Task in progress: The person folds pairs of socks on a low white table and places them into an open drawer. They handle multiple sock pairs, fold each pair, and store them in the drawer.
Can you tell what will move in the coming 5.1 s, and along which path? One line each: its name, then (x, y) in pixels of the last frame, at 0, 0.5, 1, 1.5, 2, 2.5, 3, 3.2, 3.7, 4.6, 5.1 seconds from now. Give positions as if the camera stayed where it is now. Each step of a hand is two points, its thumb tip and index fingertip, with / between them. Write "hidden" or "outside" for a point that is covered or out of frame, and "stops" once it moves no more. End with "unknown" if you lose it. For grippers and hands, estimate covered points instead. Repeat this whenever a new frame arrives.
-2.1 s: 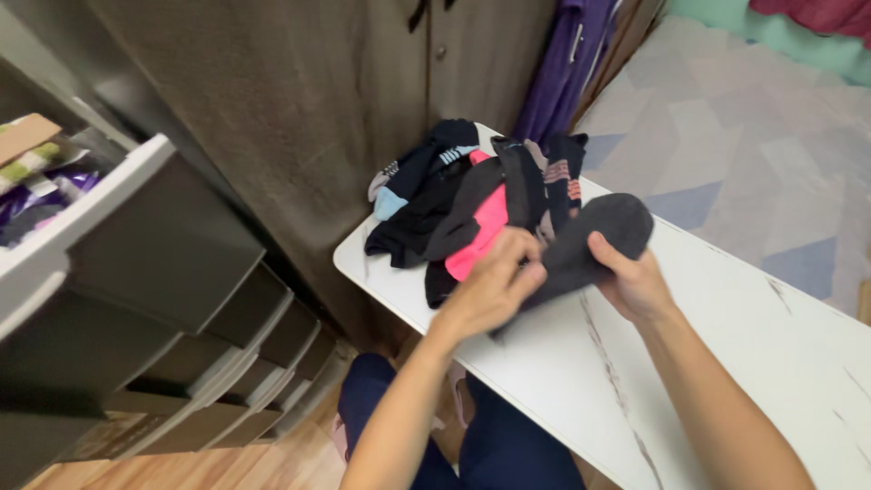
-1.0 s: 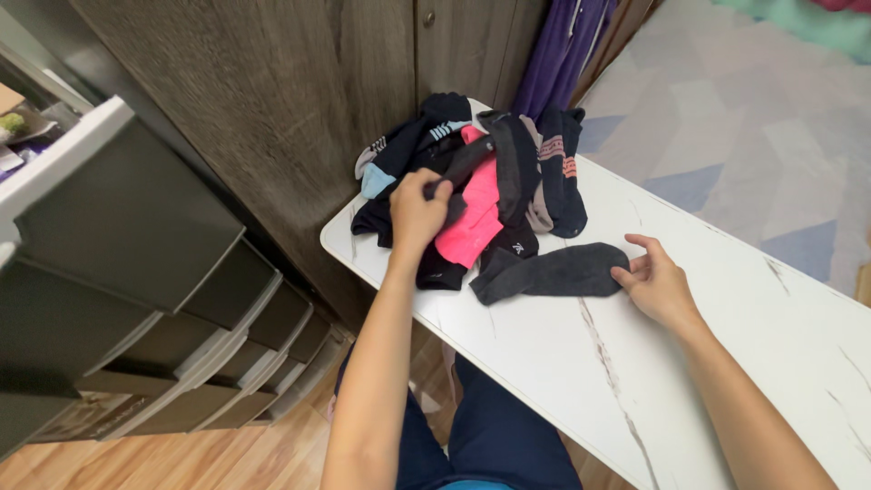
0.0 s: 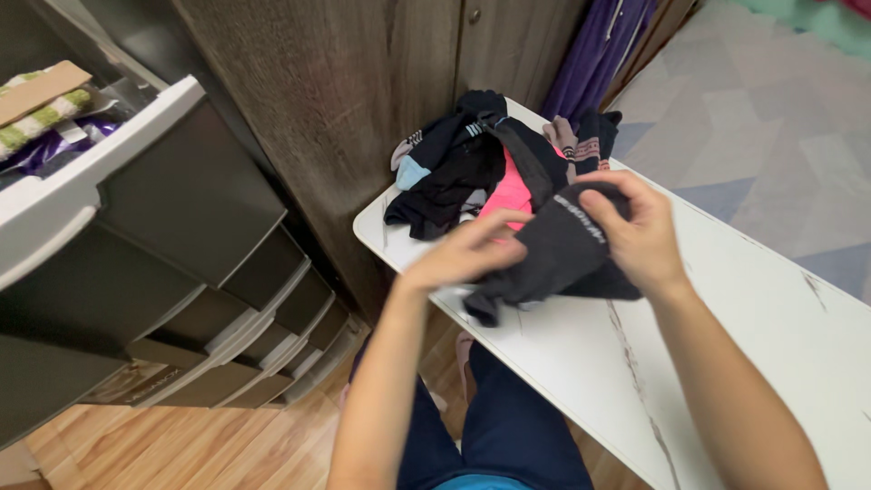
charcoal ankle sock with white lettering: (551, 252) (630, 300) (551, 325) (551, 325) (551, 325) (551, 325) (551, 325) (551, 325) hidden hidden hidden
grey plastic drawer with white rim: (109, 184) (109, 184) (109, 184) (109, 184) outside (100, 445) (273, 466) (305, 455) (358, 449) (357, 418) (364, 420)
left hand: (519, 260)/(530, 224) (550, 320)/(602, 312) (282, 220)/(273, 205) outside outside outside outside outside outside outside outside
right hand: (584, 197)/(579, 183) (667, 255)/(668, 239) (517, 211)/(520, 187) (150, 198)/(192, 131) (134, 143)/(162, 141) (294, 279)/(301, 273) (390, 375)/(387, 360) (409, 387)/(408, 378) (415, 414)/(415, 412) (389, 389)/(397, 385) (399, 399)/(414, 396)

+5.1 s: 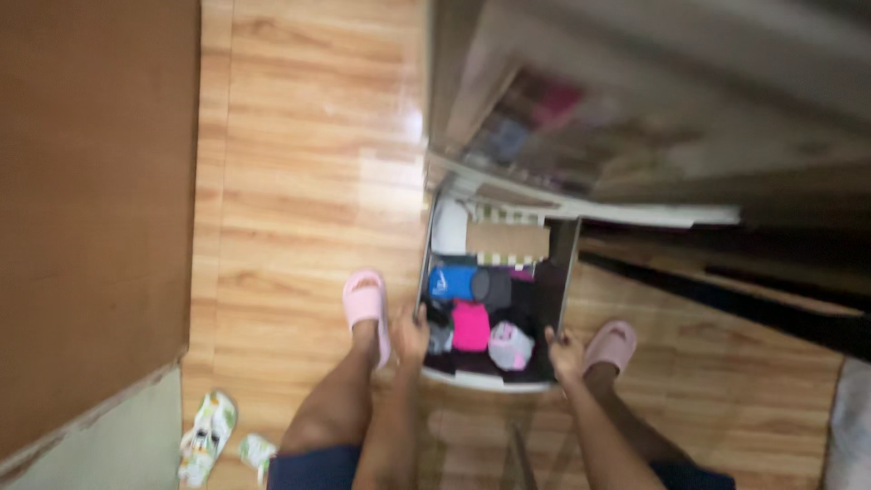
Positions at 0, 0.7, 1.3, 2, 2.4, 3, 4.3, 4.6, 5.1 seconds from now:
grey plastic drawer with white rim: (495, 289) (502, 281) (506, 273) (503, 275) (501, 239) (487, 231) outside stops
left hand: (424, 305)/(417, 306) (421, 314)/(416, 306) (420, 316)/(415, 308) (419, 319)/(413, 311) (431, 283)/(424, 262) (428, 253)/(420, 231) (601, 337)/(615, 316) outside outside
right hand: (545, 322)/(557, 338) (547, 311)/(560, 322) (558, 304)/(564, 318) (565, 310)/(574, 323) (563, 253)/(570, 265) (538, 262)/(556, 259) (601, 432)/(609, 384) outside outside

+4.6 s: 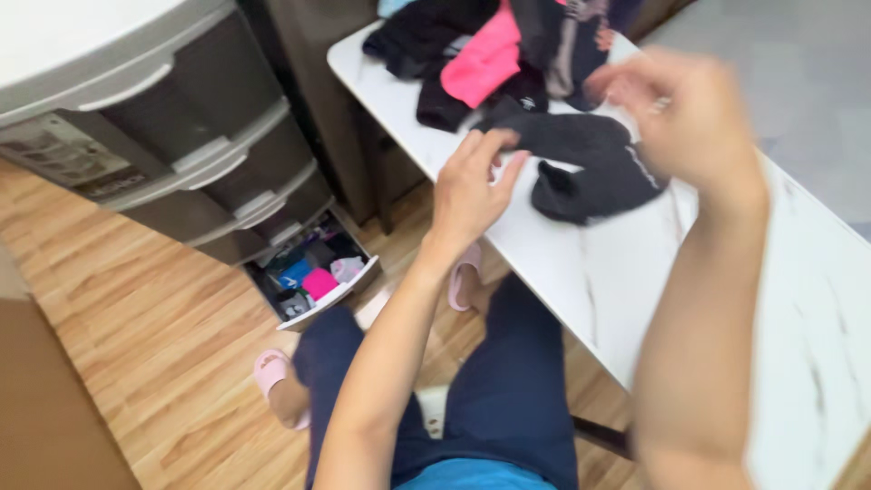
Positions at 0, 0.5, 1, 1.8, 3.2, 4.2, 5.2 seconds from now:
dark grey ankle sock with white lettering: (555, 136) (555, 136) (633, 180) (651, 204) (620, 193) (622, 225) (584, 238)
charcoal ankle sock with white lettering: (599, 191) (736, 215) (739, 293) (850, 259) stops
left hand: (520, 160)/(511, 138) (703, 217)/(697, 188) (618, 176)/(634, 157) (593, 169)/(599, 172) (645, 168)/(649, 155) (653, 178)/(653, 145) (612, 213)/(626, 183)
right hand: (605, 111)/(597, 98) (768, 189)/(781, 200) (780, 295)/(803, 302) (727, 193)/(730, 186) (683, 182)/(679, 184) (703, 171)/(683, 177) (670, 321)/(674, 270)

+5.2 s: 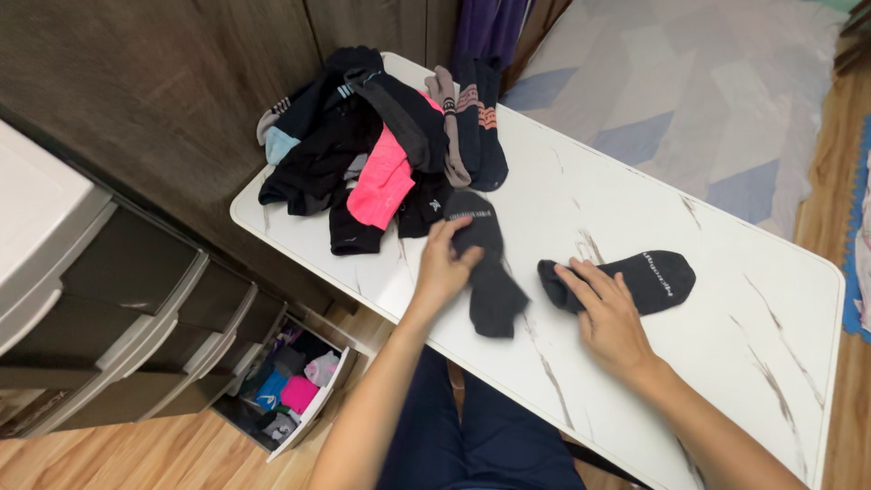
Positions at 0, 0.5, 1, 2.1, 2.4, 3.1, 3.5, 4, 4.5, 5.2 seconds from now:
dark grey ankle sock with white lettering: (486, 265) (483, 270) (496, 250) (479, 228) (500, 252) (496, 278) (484, 266) (518, 279) stops
charcoal ankle sock with white lettering: (623, 282) (623, 282) (623, 282) (623, 282) (623, 282) (603, 286) (570, 300) (598, 297) stops
left hand: (481, 252)/(476, 220) (461, 249)/(488, 222) (487, 242)/(481, 206) (480, 260)/(440, 191) (505, 254)/(507, 232) (515, 327)/(519, 276) (514, 315)/(506, 262) (549, 318)/(539, 281) (535, 336)/(532, 281) (533, 336)/(524, 262)
right hand: (587, 312)/(561, 269) (513, 357)/(510, 305) (541, 311)/(531, 293) (547, 269)/(550, 265) (555, 259)/(559, 243) (596, 305)/(594, 256) (568, 321)/(547, 273) (581, 321)/(565, 304) (540, 344)/(536, 292) (603, 299)/(643, 267)

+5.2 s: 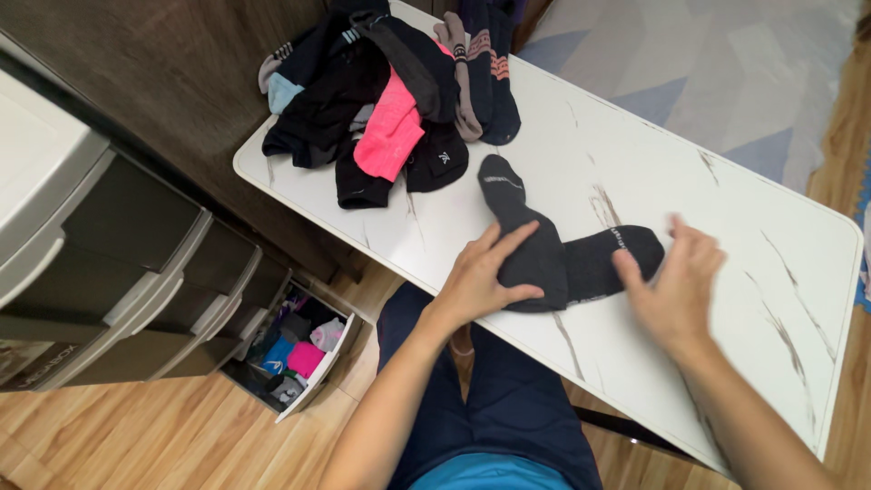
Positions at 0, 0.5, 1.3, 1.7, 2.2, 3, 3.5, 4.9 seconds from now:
dark grey ankle sock with white lettering: (525, 238) (543, 197) (522, 225) (524, 225) (538, 239) (568, 279) (541, 285) (544, 279)
charcoal ankle sock with white lettering: (602, 264) (579, 295) (625, 272) (621, 277) (625, 277) (622, 331) (612, 303) (608, 290)
left hand: (540, 297)/(534, 222) (568, 248)/(555, 184) (547, 273)/(537, 218) (535, 279)/(534, 221) (547, 287)/(565, 248) (577, 303)/(603, 283) (550, 270)/(544, 236) (524, 305)/(519, 294)
right hand: (613, 261)/(655, 230) (596, 217)/(585, 194) (567, 253)/(560, 235) (550, 287)/(531, 254) (542, 300)/(548, 220) (645, 291)/(568, 258) (579, 256)/(580, 242) (551, 309)/(554, 301)

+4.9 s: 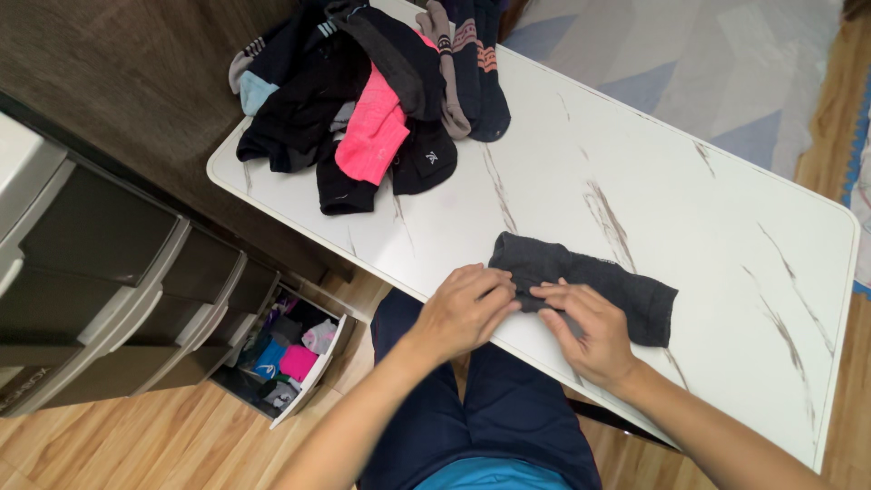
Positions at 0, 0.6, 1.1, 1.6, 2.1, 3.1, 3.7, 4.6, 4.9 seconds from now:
dark grey ankle sock with white lettering: (533, 279) (531, 273) (526, 297) (535, 294) (529, 293) (514, 305) (521, 308) (536, 289) (539, 281)
charcoal ankle sock with white lettering: (599, 289) (606, 291) (579, 254) (567, 257) (538, 279) (533, 285) (536, 285) (558, 285) (563, 277)
left hand: (514, 307)/(509, 296) (510, 287)/(523, 253) (527, 304)/(539, 282) (522, 332)/(538, 314) (537, 329)/(542, 297) (492, 368)/(519, 294) (512, 332)/(510, 286) (547, 318)/(502, 247) (552, 302)/(507, 235)
right hand: (542, 310)/(544, 302) (536, 290)/(538, 282) (535, 299)/(533, 288) (611, 238)/(631, 236) (535, 331)/(552, 318) (505, 359)/(514, 351) (519, 342)/(535, 304) (589, 287)/(581, 251) (595, 275)/(579, 238)

